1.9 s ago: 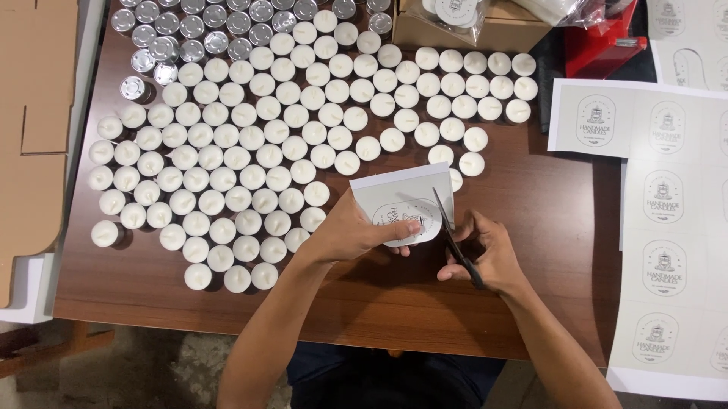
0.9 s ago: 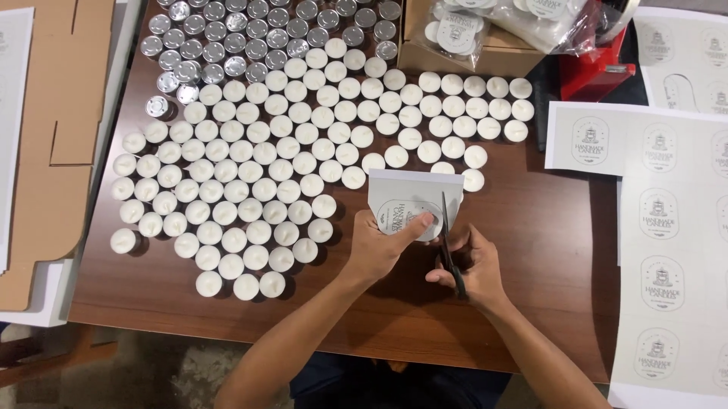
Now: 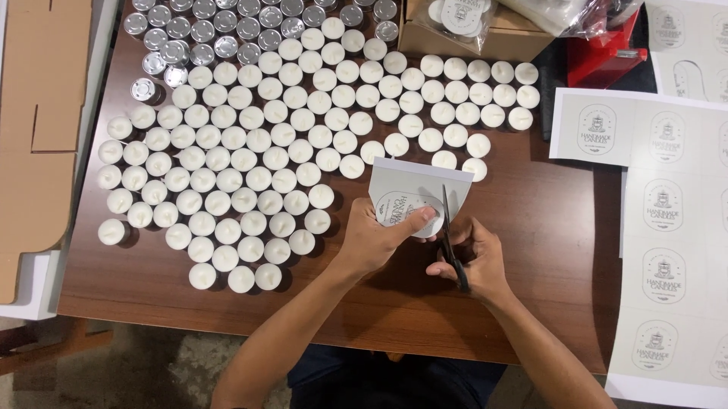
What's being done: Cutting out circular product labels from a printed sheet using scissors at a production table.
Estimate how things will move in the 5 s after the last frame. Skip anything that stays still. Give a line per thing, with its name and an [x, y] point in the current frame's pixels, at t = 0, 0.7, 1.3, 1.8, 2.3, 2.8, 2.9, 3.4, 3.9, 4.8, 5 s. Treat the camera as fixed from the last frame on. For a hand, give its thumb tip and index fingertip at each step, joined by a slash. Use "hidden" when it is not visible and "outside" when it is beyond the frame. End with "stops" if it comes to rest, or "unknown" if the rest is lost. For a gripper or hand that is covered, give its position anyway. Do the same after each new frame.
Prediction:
left hand: [431, 217]/[427, 207] [430, 218]/[428, 213] [430, 224]/[429, 220] [422, 228]/[422, 220] [422, 231]/[422, 226] [424, 232]/[422, 225] [426, 230]/[423, 225] [437, 211]/[435, 212] [433, 211]/[433, 218] stops
right hand: [427, 265]/[452, 246] [431, 270]/[456, 247] [430, 273]/[452, 248] [431, 281]/[449, 250] [430, 282]/[450, 254] [431, 281]/[452, 253] [431, 281]/[452, 252] [428, 271]/[450, 243] stops

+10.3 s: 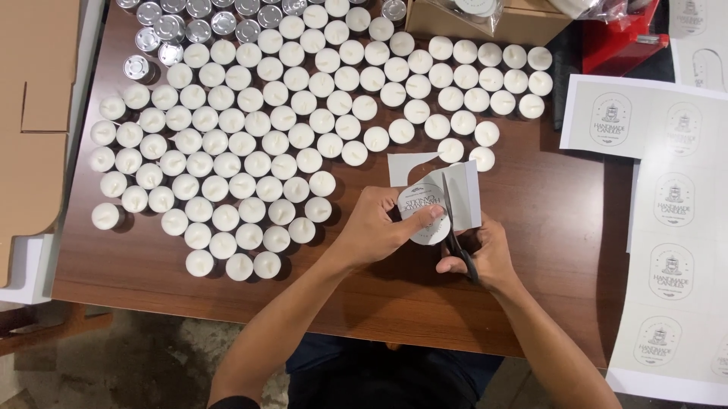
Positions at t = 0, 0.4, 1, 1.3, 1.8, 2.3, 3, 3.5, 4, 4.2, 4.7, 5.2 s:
oval printed candle label: [424, 212] [423, 213] [424, 214] [426, 213] [423, 209] [397, 193] [396, 194] [409, 213] [414, 223] stops
white label paper offcut: [458, 186] [459, 187] [461, 188] [462, 184] [460, 183] [431, 162] [429, 169] [443, 184] [412, 160] [408, 158] stops
left hand: [442, 213]/[441, 217] [441, 213]/[440, 217] [440, 214]/[439, 221] [443, 210]/[438, 217] [436, 197]/[431, 208] [411, 176]/[410, 189] [413, 179]/[411, 191] [425, 201]/[423, 211] [432, 211]/[433, 214] [432, 212]/[434, 213] [433, 213]/[432, 216] [432, 210]/[430, 217]
right hand: [433, 267]/[448, 235] [432, 264]/[447, 231] [432, 261]/[447, 227] [433, 256]/[448, 223] [430, 259]/[445, 230] [435, 270]/[450, 241] [447, 277]/[459, 250] [444, 274]/[456, 247] [447, 279]/[456, 245] stops

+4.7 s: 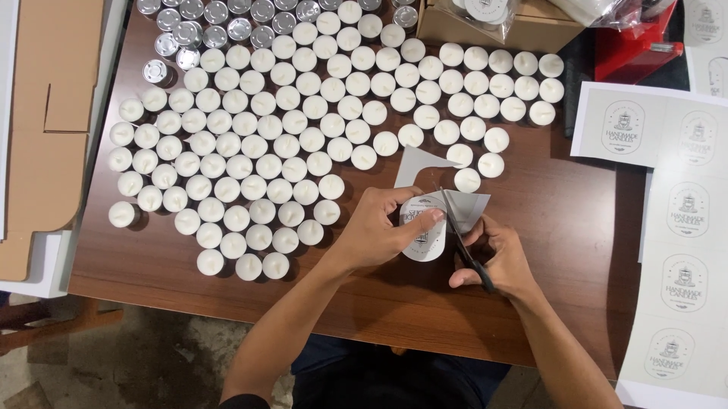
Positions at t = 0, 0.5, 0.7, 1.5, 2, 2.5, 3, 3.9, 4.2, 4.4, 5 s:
oval printed candle label: [422, 228] [422, 228] [422, 228] [422, 229] [421, 228] [421, 230] [421, 231] [422, 212] [421, 215] stops
white label paper offcut: [417, 161] [412, 163] [410, 163] [415, 160] [414, 159] [416, 163] [415, 163] [432, 148] stops
left hand: [441, 217]/[440, 220] [440, 214]/[438, 222] [440, 214]/[439, 220] [440, 217]/[440, 219] [440, 216]/[441, 218] [441, 212]/[441, 216] [439, 215]/[439, 218] [442, 202]/[440, 214] stops
right hand: [447, 286]/[462, 249] [449, 285]/[461, 249] [450, 286]/[461, 249] [445, 283]/[459, 247] [447, 278]/[463, 247] [445, 277]/[466, 246] [450, 276]/[466, 247] [439, 264]/[460, 239] [443, 271]/[462, 241] [445, 276]/[463, 244] [445, 280]/[463, 246]

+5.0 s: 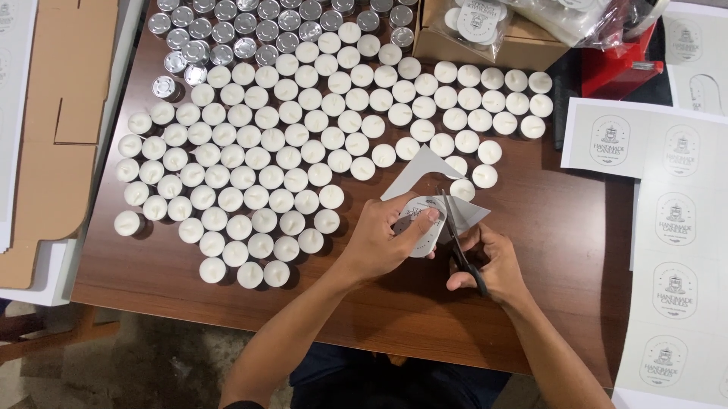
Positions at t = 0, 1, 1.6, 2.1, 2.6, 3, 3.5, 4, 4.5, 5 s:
white label paper offcut: [425, 161] [429, 162] [429, 162] [426, 165] [427, 169] [433, 169] stops
left hand: [437, 216]/[443, 225] [436, 220]/[440, 228] [437, 220]/[438, 230] [437, 225]/[441, 235] [434, 222]/[437, 231] [432, 224]/[437, 234] [431, 226]/[436, 235] [430, 227]/[435, 237] [427, 233]/[432, 239] [428, 236]/[429, 245]

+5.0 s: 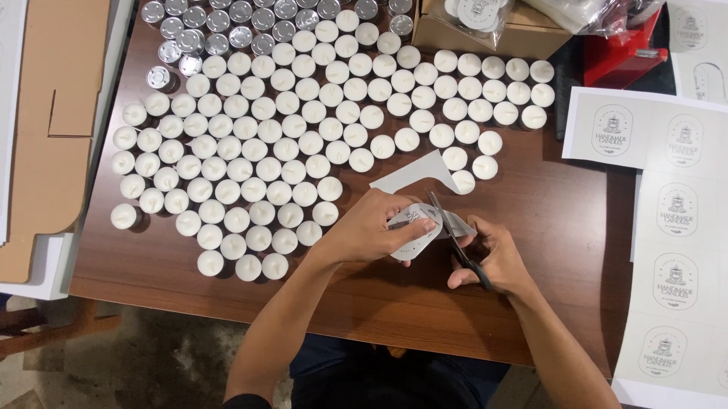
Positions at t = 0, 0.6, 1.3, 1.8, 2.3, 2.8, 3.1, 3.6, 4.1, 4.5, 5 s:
black-handled scissors: [455, 242] [454, 243] [454, 245] [452, 248] [455, 243] [504, 215] [478, 222] [474, 222] [502, 214] [456, 232] [453, 229]
oval printed candle label: [414, 231] [414, 234] [412, 237] [410, 240] [413, 247] [421, 235] [448, 249] [443, 244] [444, 227] [412, 200] [417, 205]
white label paper offcut: [430, 166] [436, 170] [435, 175] [432, 179] [425, 185] stops
left hand: [426, 229]/[428, 237] [427, 232]/[421, 246] [432, 236]/[425, 249] [432, 240]/[419, 254] [426, 246]/[417, 257] [425, 222]/[425, 243] [452, 236]/[424, 263] [458, 216]/[437, 249] [471, 236]/[461, 238] [433, 190]/[430, 199] [434, 203]/[432, 203]
right hand: [446, 286]/[465, 253] [445, 286]/[467, 254] [445, 288]/[466, 252] [446, 291]/[464, 256] [450, 283]/[466, 250] [473, 242]/[506, 210] [446, 244]/[475, 215] [438, 251]/[469, 222] [456, 233]/[488, 214] [436, 251]/[459, 232] [434, 253]/[454, 237]

